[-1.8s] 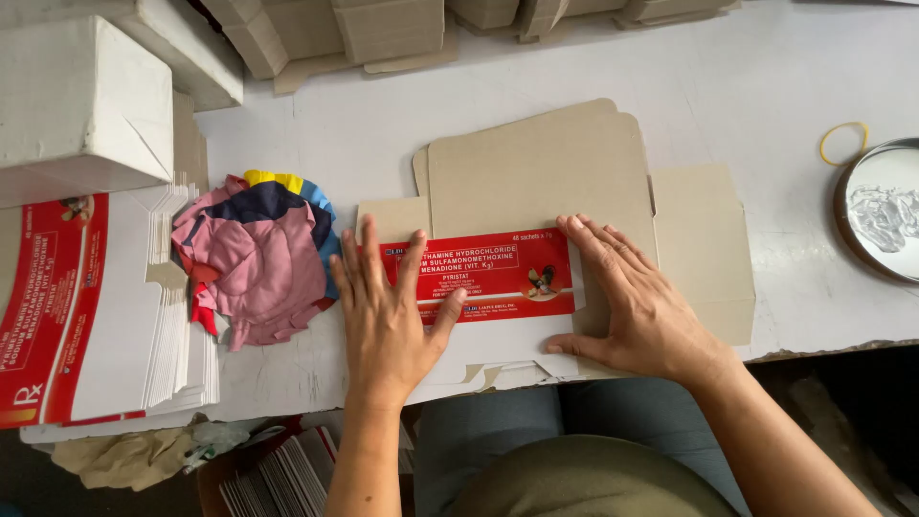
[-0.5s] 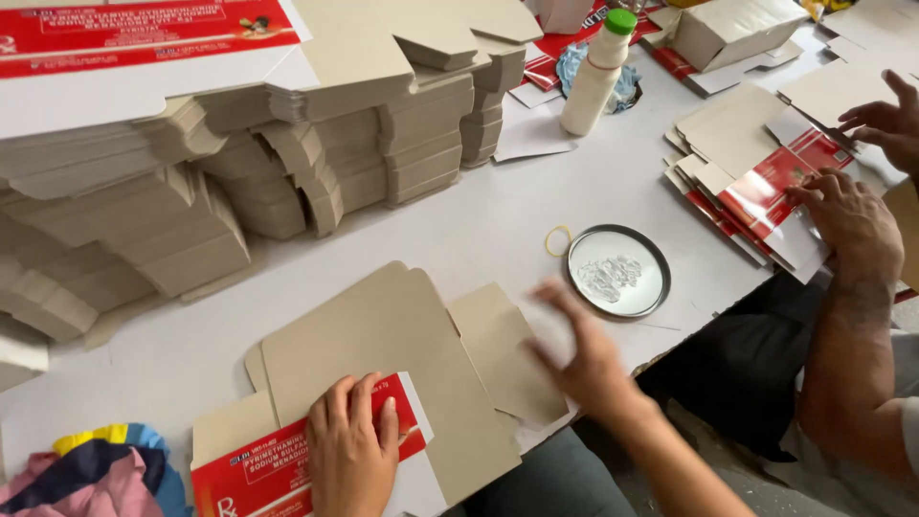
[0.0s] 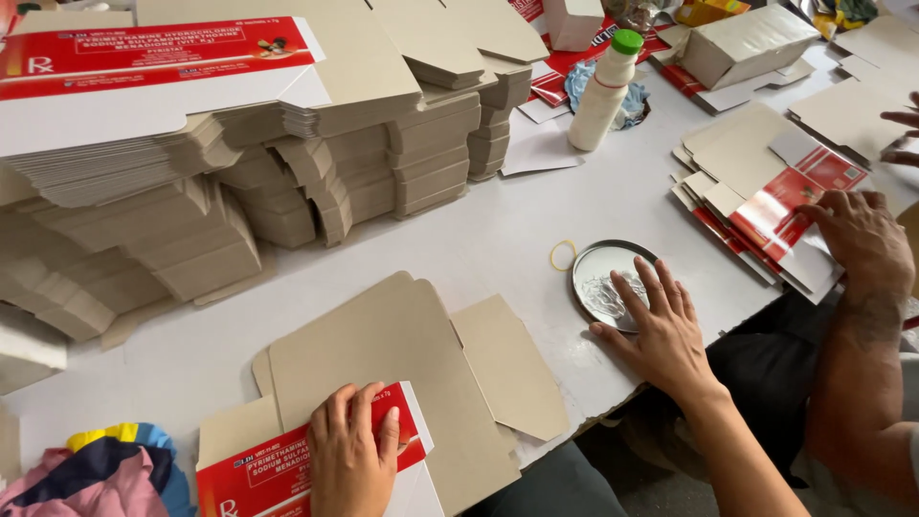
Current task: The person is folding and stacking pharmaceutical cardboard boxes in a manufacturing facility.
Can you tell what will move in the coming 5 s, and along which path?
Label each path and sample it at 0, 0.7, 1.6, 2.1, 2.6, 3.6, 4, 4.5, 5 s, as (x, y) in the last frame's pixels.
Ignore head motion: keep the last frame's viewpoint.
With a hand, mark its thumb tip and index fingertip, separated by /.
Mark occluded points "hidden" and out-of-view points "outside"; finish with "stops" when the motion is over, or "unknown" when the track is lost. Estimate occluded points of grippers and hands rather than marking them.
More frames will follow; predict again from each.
right hand: (594, 331)/(614, 276) (598, 331)/(624, 277) (588, 322)/(601, 287) (427, 407)/(405, 390) (435, 417)/(400, 399) (442, 431)/(409, 419) (437, 407)/(398, 395) (447, 424)/(404, 410) (451, 424)/(396, 411)

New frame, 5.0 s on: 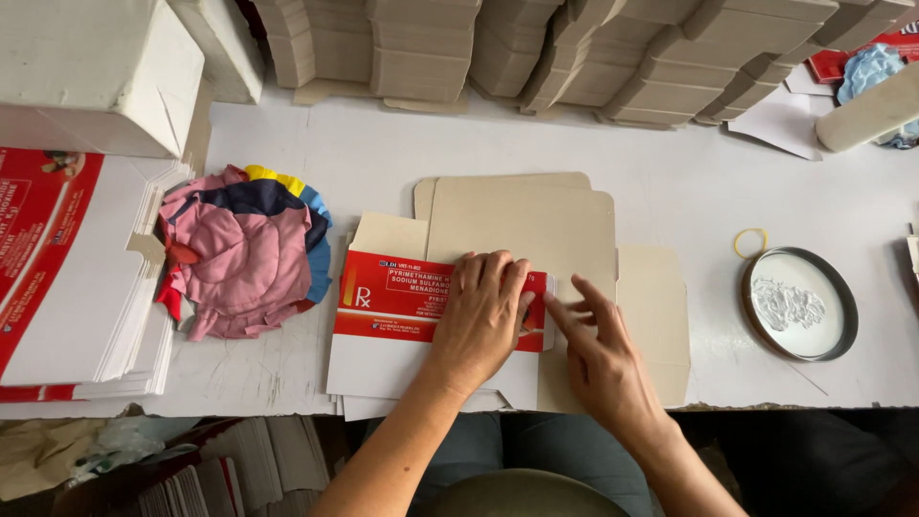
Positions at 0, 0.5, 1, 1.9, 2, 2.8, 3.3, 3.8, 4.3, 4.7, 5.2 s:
left hand: (530, 294)/(522, 265) (535, 293)/(525, 263) (534, 292)/(526, 264) (534, 293)/(526, 263) (532, 295)/(526, 264) (535, 291)/(528, 265) (535, 292)/(528, 266) (530, 294)/(532, 262) (537, 291)/(532, 260) (553, 295)/(539, 256) (559, 326)/(555, 268)
right hand: (582, 336)/(549, 294) (584, 384)/(552, 344) (595, 359)/(565, 325) (586, 328)/(564, 293) (590, 321)/(572, 282) (531, 395)/(580, 311) (725, 357)/(741, 315) (595, 343)/(626, 267) (568, 311)/(581, 257) (525, 367)/(596, 246) (541, 340)/(594, 249)

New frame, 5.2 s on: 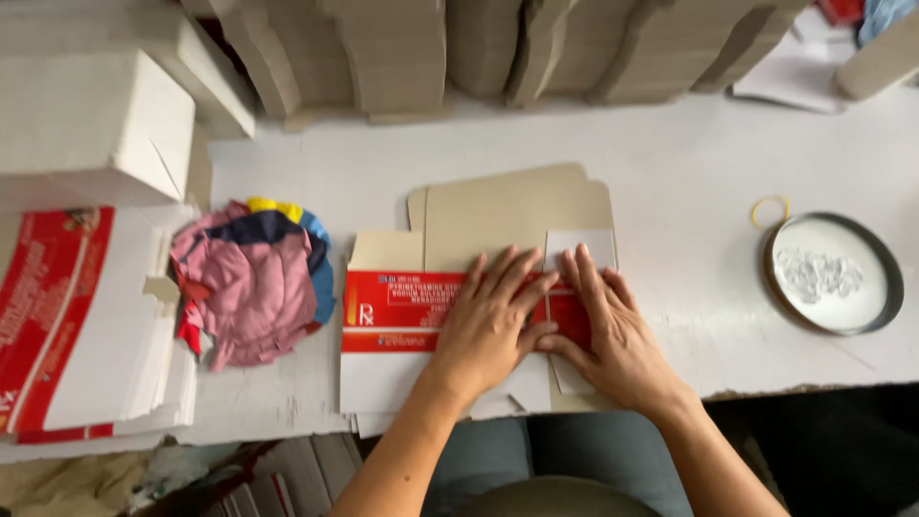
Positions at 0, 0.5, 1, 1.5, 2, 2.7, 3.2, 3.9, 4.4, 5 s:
red and white medicine carton: hidden outside outside (508, 282) (511, 291) (527, 288) (499, 292) (498, 290) (508, 295) (499, 291)
left hand: (559, 327)/(550, 268) (565, 342)/(546, 270) (556, 340)/(538, 271) (486, 315)/(468, 267) (339, 275)/(326, 231) (465, 312)/(420, 247) (527, 270)/(513, 256) (538, 279)/(514, 251) stops
right hand: (540, 344)/(583, 248) (597, 258)/(608, 177) outside (566, 336)/(567, 267) (537, 356)/(553, 269) (551, 366)/(576, 265) (745, 294)/(817, 247) (786, 299)/(842, 264) (575, 306)/(562, 268) (568, 297)/(549, 267)

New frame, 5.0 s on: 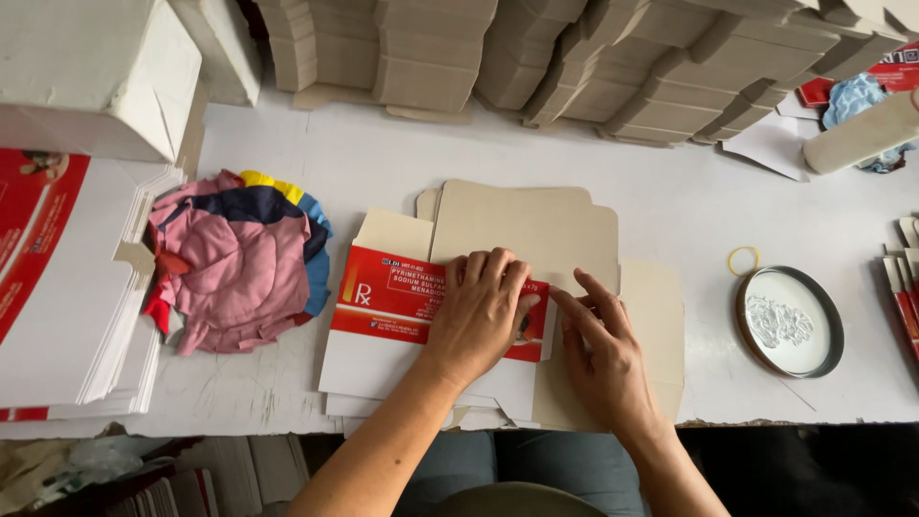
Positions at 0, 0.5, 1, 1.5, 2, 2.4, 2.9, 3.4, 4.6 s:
left hand: (537, 297)/(522, 275) (537, 298)/(517, 276) (537, 296)/(516, 277) (537, 296)/(517, 278) (533, 296)/(517, 276) (537, 295)/(516, 278) (531, 294)/(519, 271) (529, 298)/(521, 269) (486, 315)/(445, 237)
right hand: (569, 323)/(555, 291) (568, 389)/(549, 358) (566, 387)/(544, 360) (579, 349)/(563, 317) (575, 333)/(556, 313) (584, 348)/(572, 322) (665, 353)/(705, 312) (564, 334)/(560, 292) (520, 379)/(587, 266)

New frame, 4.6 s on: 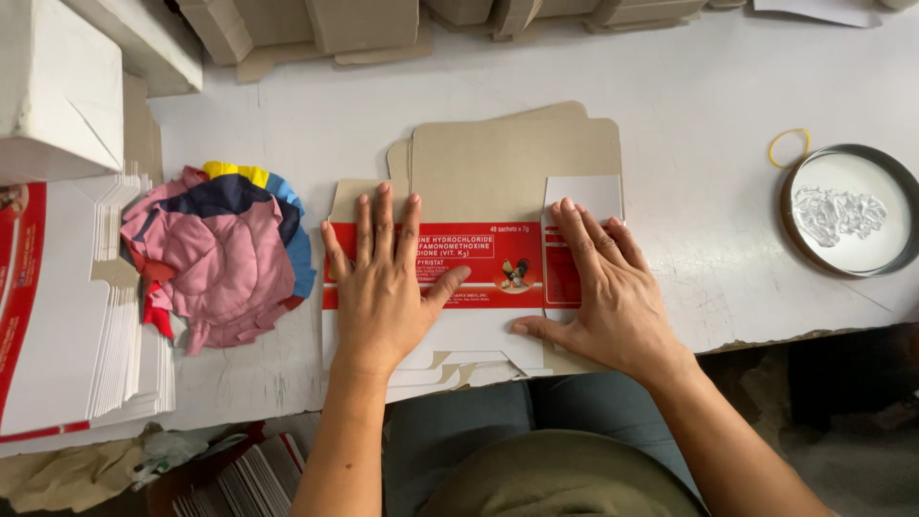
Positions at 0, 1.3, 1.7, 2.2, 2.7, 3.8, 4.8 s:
pink multicolored cloth pad: (218, 256) (218, 256) (218, 256) (218, 256) (216, 221) (449, 299) (197, 265)
left hand: (468, 272)/(410, 195) (565, 322)/(522, 209) (562, 316)/(529, 211) (551, 313)/(529, 213) (305, 211)/(274, 173) (519, 311)/(515, 287) (395, 281)/(397, 231)
right hand: (511, 334)/(570, 201) (553, 217)/(580, 136) (575, 240)/(579, 176) (561, 245)/(569, 188) (572, 248)/(574, 188) (568, 246)/(577, 184) (568, 244)/(577, 182)

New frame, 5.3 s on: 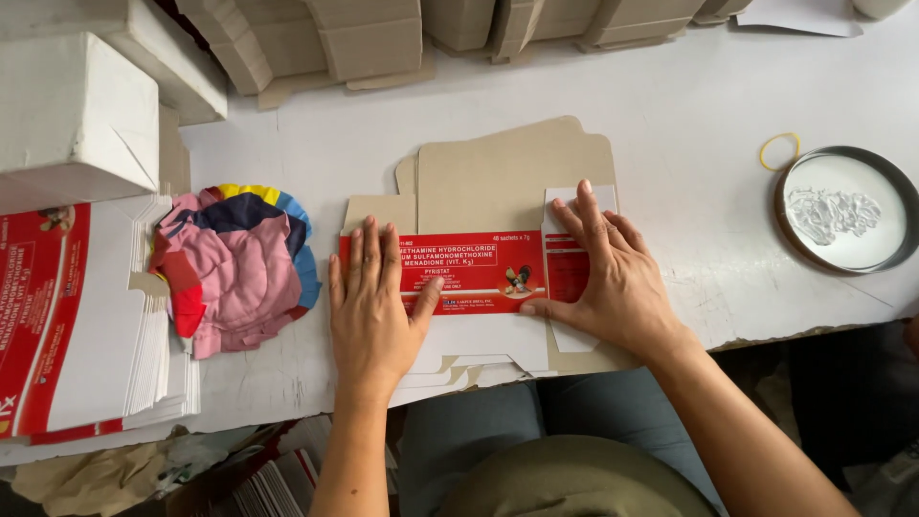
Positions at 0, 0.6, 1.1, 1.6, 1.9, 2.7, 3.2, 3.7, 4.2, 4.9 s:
red and white medicine carton: (481, 266) (483, 266) (474, 275) (529, 258) (540, 294) (481, 251) (470, 266) (475, 249) (473, 248) (472, 256)
stack of folded medicine cartons: hidden (483, 274) (474, 279) (529, 258) (540, 294) (481, 251) (470, 266) (475, 249) (473, 248) (472, 256)
left hand: (440, 278)/(386, 225) (406, 306)/(358, 251) (360, 339)/(310, 288) (339, 326)/(300, 270) (371, 324)/(361, 292) (372, 288)/(341, 275) (394, 270)/(372, 227) (439, 269)/(379, 218) (444, 277)/(382, 219) (443, 282)/(380, 219)
right hand: (523, 320)/(587, 183) (600, 254)/(686, 170) (608, 273)/(664, 179) (693, 267)/(829, 145) (651, 271)/(741, 148) (592, 239)/(698, 142) (562, 264)/(557, 206) (520, 334)/(554, 196) (523, 337)/(551, 195) (529, 301)/(550, 204)

